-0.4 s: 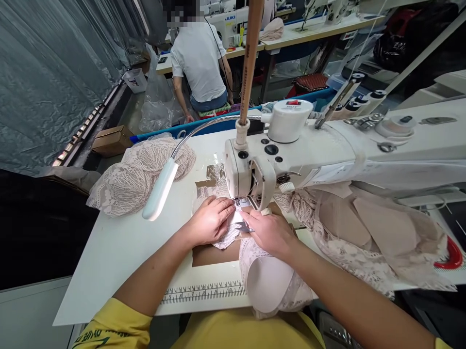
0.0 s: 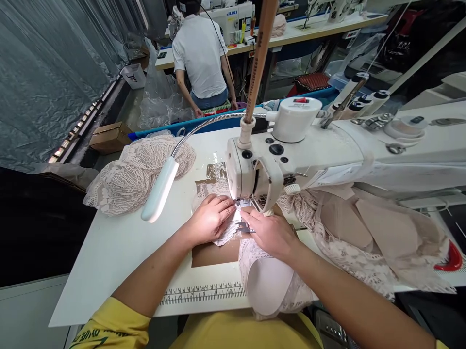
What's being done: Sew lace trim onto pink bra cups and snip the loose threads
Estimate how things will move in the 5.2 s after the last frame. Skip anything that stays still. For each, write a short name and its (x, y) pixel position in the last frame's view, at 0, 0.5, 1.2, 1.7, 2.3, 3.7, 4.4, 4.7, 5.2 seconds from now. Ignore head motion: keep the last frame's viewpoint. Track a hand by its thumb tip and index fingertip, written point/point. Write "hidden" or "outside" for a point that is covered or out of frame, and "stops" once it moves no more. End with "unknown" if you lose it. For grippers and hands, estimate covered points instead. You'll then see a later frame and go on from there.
metal thread snips: (244, 228) (244, 228) (264, 224) (275, 239) hidden (382, 220) (360, 244) (339, 241) (404, 198)
pink lace bra cup: (218, 215) (218, 210) (216, 205) (207, 216) (74, 206) hidden hidden hidden hidden
pink lace bra cup: (271, 281) (271, 281) (271, 281) (252, 275) (109, 166) hidden hidden hidden hidden
pink lace bra cup: hidden hidden hidden hidden hidden (386, 270) (348, 345) (333, 323) outside
pink bra cup with sheer mesh: hidden hidden hidden hidden hidden hidden (312, 245) (299, 238) (289, 306)
left hand: (227, 218)/(238, 210) (228, 216)/(238, 210) (224, 213)/(235, 201) (212, 214)/(216, 211) (56, 206)/(59, 207) (339, 307)/(333, 274) (366, 273)/(349, 282) (363, 279)/(343, 286) (270, 330)/(262, 336)
right hand: (251, 226)/(240, 212) (252, 226)/(240, 214) (256, 226)/(251, 218) (261, 243)/(264, 251) (139, 182)/(125, 175) (397, 233)/(400, 227) (358, 249)/(340, 228) (340, 264)/(314, 227) (414, 203)/(409, 187)

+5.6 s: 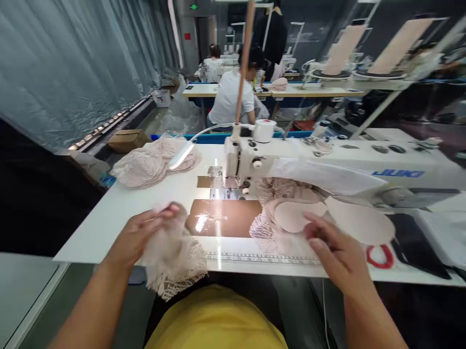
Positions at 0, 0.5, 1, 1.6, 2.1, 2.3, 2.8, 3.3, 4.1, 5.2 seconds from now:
metal thread snips: (282, 213) (199, 229) (242, 231) (269, 231) stops
pink lace bra cup: (178, 267) (175, 268) (175, 274) (229, 261) (217, 256) (212, 254) (210, 288) (215, 262) (209, 228) (207, 249)
pink bra cup with sheer mesh: (166, 233) (173, 219) (177, 223) (179, 226) (147, 214) stops
left hand: (167, 221)/(172, 217) (193, 245)/(196, 240) (190, 251)/(203, 249) (195, 236)/(202, 224) (193, 241)/(195, 211) (205, 263)/(217, 249) (204, 287)/(220, 245) (208, 254)/(213, 257) (196, 232)/(214, 226) (203, 247)/(206, 241)
right hand: (308, 234)/(300, 215) (200, 233)/(194, 231) (241, 234)/(238, 226) (238, 253)/(236, 246) unknown

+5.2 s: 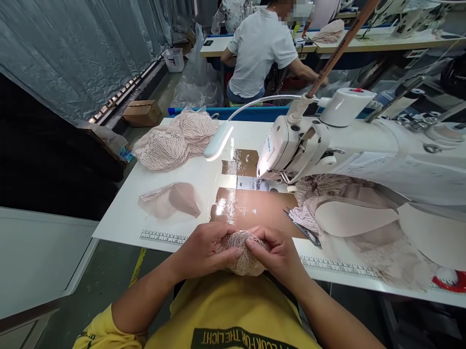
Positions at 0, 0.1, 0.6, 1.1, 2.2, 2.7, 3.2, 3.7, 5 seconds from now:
pink lace bra cup: (242, 252) (242, 253) (246, 255) (241, 249) (236, 202) (236, 193) (235, 188) (218, 186) (171, 187)
left hand: (240, 252)/(240, 242) (240, 245)/(239, 243) (249, 238)/(241, 243) (250, 226)/(242, 230) (258, 198)/(261, 196) (253, 192)/(259, 189) (250, 189)/(255, 180) (201, 181)/(202, 173) (201, 224)/(199, 197)
right hand: (246, 240)/(251, 250) (246, 241)/(250, 251) (251, 234)/(253, 242) (260, 225)/(260, 230) (268, 203)/(257, 198) (268, 201)/(256, 195) (269, 203)/(255, 193) (266, 200)/(257, 193) (298, 287)/(289, 274)

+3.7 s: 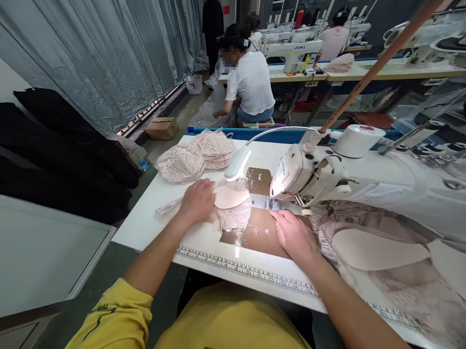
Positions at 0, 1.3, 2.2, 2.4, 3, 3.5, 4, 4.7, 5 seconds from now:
pink lace bra cup: (230, 202) (187, 199) stops
pink lace bra cup: hidden (456, 329) (259, 310) (263, 292) (261, 277) (264, 277) (270, 271) (266, 253) (245, 202)
left hand: (215, 196)/(217, 189) (214, 239)/(214, 211) (242, 301)/(254, 258) (236, 300)/(249, 276) (232, 268)/(232, 236) (264, 278)/(251, 274) (268, 252)/(266, 256) (255, 222)/(252, 230) (250, 204)/(248, 211)
right hand: (279, 221)/(270, 213) (317, 320)/(306, 304) (263, 303)/(265, 293) (275, 275)/(286, 268) (270, 279)/(270, 276) (269, 258)/(271, 267) (270, 245)/(269, 248) (286, 231)/(282, 235) (297, 232)/(289, 231)

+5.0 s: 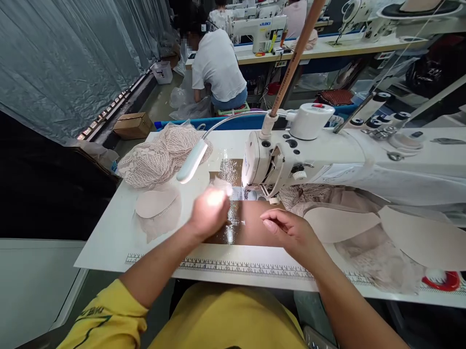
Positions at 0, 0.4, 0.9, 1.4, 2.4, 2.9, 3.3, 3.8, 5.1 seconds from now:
pink lace bra cup: (217, 199) (227, 203) (225, 200) (225, 195) (225, 232) (228, 232) (228, 230) (236, 239) (228, 224)
left hand: (222, 199)/(221, 207) (248, 222)/(244, 227) (244, 207)/(248, 205) (242, 202)/(245, 199) (227, 208)/(234, 196) (224, 215)/(221, 205) (209, 193)/(206, 194) (243, 225)/(248, 215) (232, 216)/(248, 202)
right hand: (267, 221)/(261, 220) (258, 219)/(246, 218) (260, 216)/(244, 205) (260, 216)/(244, 204) (255, 220)/(242, 217) (257, 220)/(243, 216) (257, 220)/(244, 217) (262, 217)/(249, 210) (256, 214)/(248, 211)

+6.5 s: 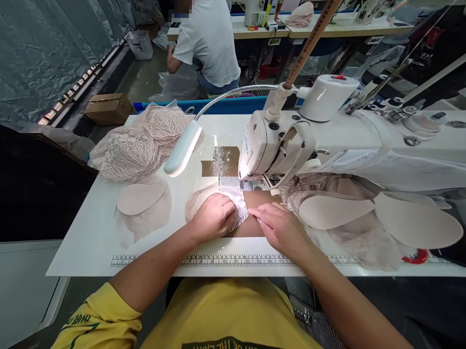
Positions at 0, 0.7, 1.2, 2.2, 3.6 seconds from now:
pink lace bra cup: (216, 207) (216, 207) (216, 207) (214, 198) (211, 179)
left hand: (236, 212)/(235, 217) (235, 218)/(244, 216) (233, 217)/(244, 215) (228, 208)/(240, 198) (229, 191)/(241, 184)
right hand: (263, 218)/(248, 214) (263, 230)/(246, 221) (266, 227)/(248, 217) (258, 215)/(245, 212) (255, 202)/(240, 191)

